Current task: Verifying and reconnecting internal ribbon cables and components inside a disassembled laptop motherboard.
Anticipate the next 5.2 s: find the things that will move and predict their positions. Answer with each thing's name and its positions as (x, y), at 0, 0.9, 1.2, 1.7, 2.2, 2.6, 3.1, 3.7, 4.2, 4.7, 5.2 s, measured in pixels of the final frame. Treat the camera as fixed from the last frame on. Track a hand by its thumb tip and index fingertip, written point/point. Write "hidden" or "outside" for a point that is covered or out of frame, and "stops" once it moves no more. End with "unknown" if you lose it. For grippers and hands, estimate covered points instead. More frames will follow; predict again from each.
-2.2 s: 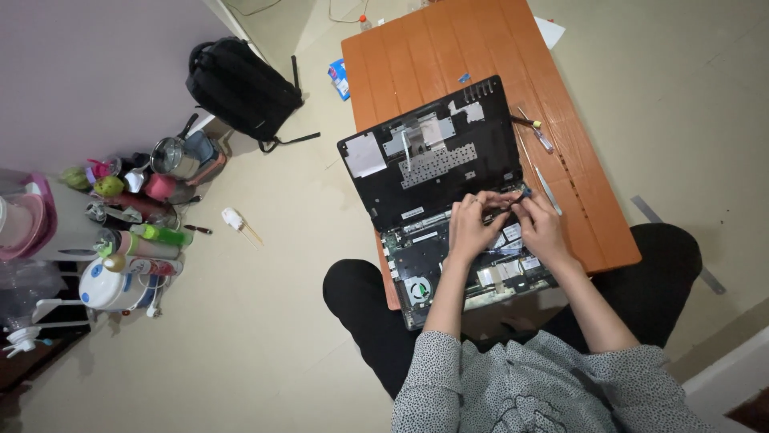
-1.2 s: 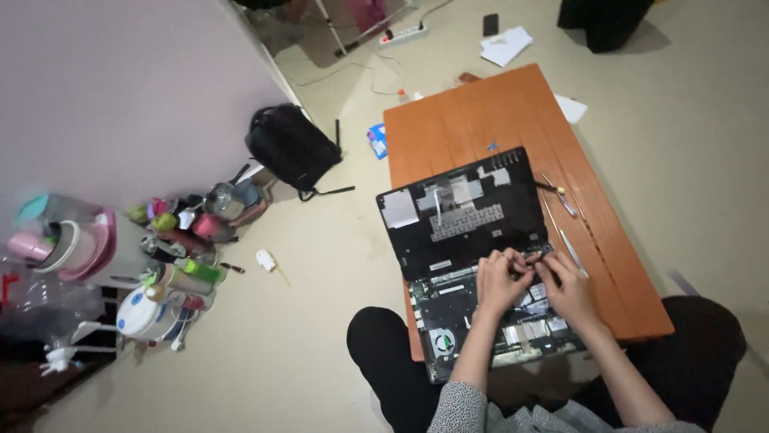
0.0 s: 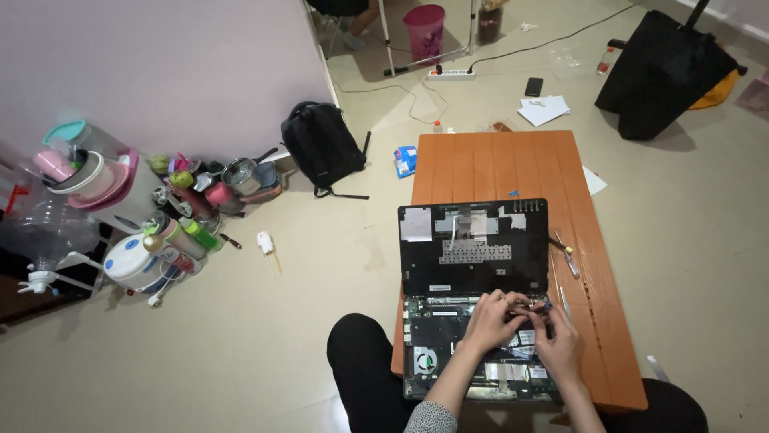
small blue-handled screwdriver: (540, 308) (536, 304) (559, 315) (559, 309) (552, 309) (576, 312) (574, 313) (582, 310) (571, 308) stops
left hand: (523, 318)/(525, 304) (528, 314)/(523, 303) (533, 328)/(534, 305) (523, 316)/(531, 296) (527, 318)/(539, 295) (536, 322)/(548, 293) (540, 320)/(546, 311) (530, 321)/(543, 302) (539, 311)/(548, 310) stops
right hand: (534, 318)/(537, 311) (537, 309)/(538, 321) (547, 315)/(540, 312) (547, 312)/(553, 313) (551, 318)/(544, 312) (565, 317)/(563, 313) (563, 316)/(563, 314) (568, 309)/(577, 313) (558, 309)/(558, 309) stops

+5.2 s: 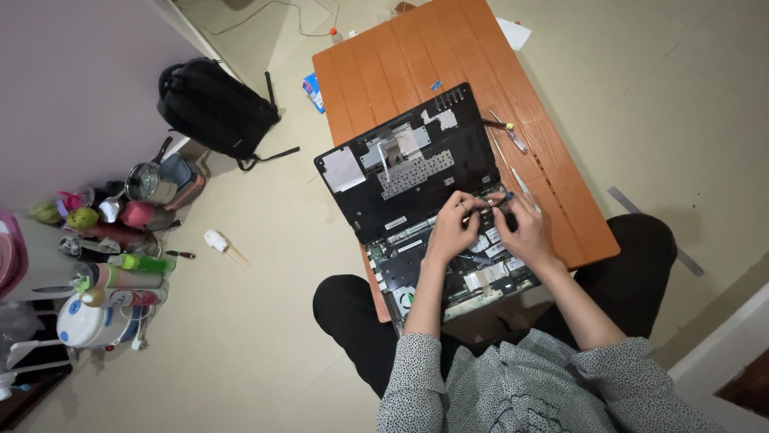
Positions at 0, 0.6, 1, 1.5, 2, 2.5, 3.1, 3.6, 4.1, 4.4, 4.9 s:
right hand: (492, 207)/(491, 202) (486, 211)/(492, 209) (491, 209)/(497, 203) (498, 233)/(495, 212) (508, 247)/(497, 227) (506, 269)/(487, 254) (495, 268)/(481, 252) (486, 234)/(484, 224) (476, 210)/(490, 203) (483, 213)/(485, 207) (477, 213)/(486, 216)

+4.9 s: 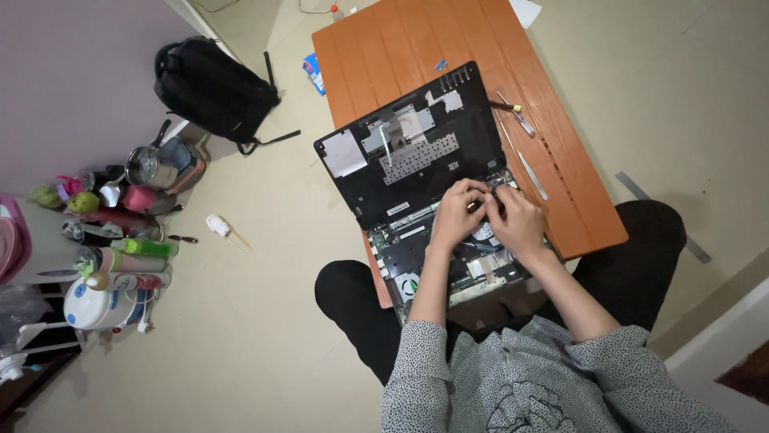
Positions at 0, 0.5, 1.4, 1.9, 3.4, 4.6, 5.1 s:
right hand: (485, 197)/(493, 201) (491, 192)/(500, 199) (492, 200)/(498, 196) (487, 199)/(489, 194) (497, 196)/(508, 189) (503, 193)/(509, 192) (509, 192)/(505, 202)

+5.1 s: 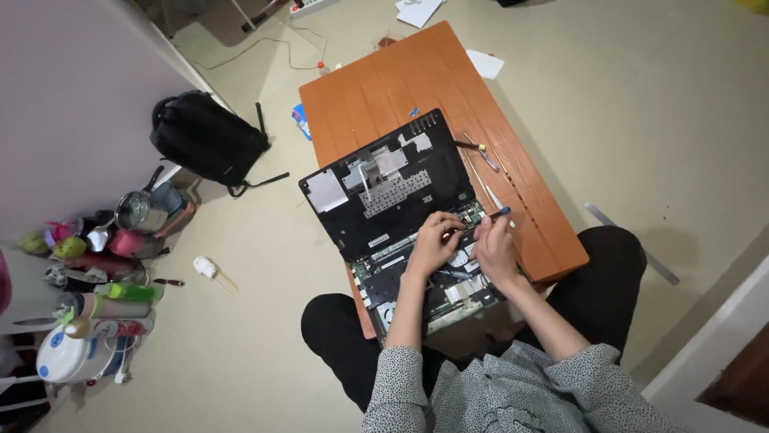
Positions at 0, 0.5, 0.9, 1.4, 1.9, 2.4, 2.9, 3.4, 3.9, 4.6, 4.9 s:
small blue-handled screwdriver: (490, 218) (488, 218) (494, 218) (484, 219) (475, 213) (466, 207) (467, 206) (477, 212) (500, 220) (500, 214) (508, 215)
left hand: (462, 235)/(463, 231) (464, 235)/(466, 232) (462, 233)/(463, 234) (465, 219)/(463, 224) (521, 199)/(517, 198) (520, 228)/(513, 215) (520, 224)/(510, 212) (462, 210)/(473, 191) (441, 256)/(439, 249) (455, 261)/(447, 247) (465, 265)/(444, 239)
right hand: (485, 220)/(483, 230) (481, 222)/(480, 228) (488, 223)/(487, 223) (479, 227)/(478, 228) (472, 230)/(480, 228) (489, 222)/(496, 221) (486, 214)/(492, 214) (468, 219)/(473, 219) (483, 221)/(481, 223) (499, 213)/(491, 212) (506, 215)/(496, 214)

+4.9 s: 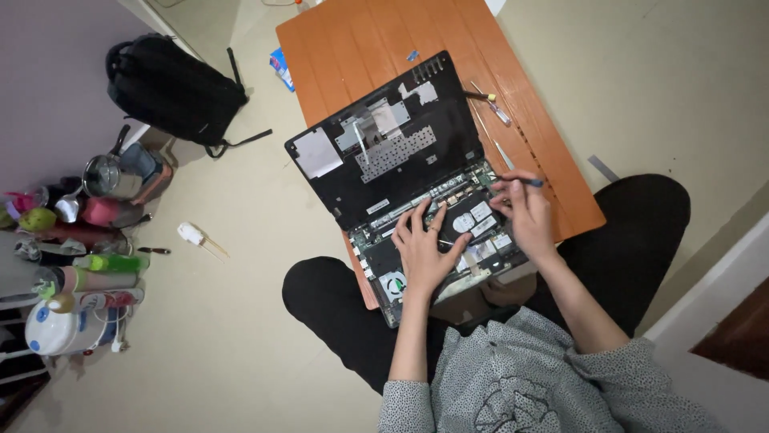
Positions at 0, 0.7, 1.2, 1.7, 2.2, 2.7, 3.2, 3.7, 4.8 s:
small blue-handled screwdriver: (520, 180) (535, 169) (525, 188) (524, 188) (510, 165) (510, 159) (510, 156) (510, 157) (471, 193)
left hand: (470, 236)/(448, 207) (456, 241)/(438, 199) (455, 235)/(441, 201) (459, 228)/(445, 201) (450, 231)/(430, 193) (451, 233)/(434, 194) (457, 235)/(444, 199) (459, 233)/(452, 215) (465, 238)/(464, 232)
right hand: (518, 182)/(506, 179) (535, 166)/(518, 164) (512, 187)/(509, 191) (513, 187)/(509, 193) (500, 166)/(502, 173) (499, 160)/(501, 165) (498, 157)/(501, 167) (499, 157)/(499, 166) (458, 195)/(459, 196)

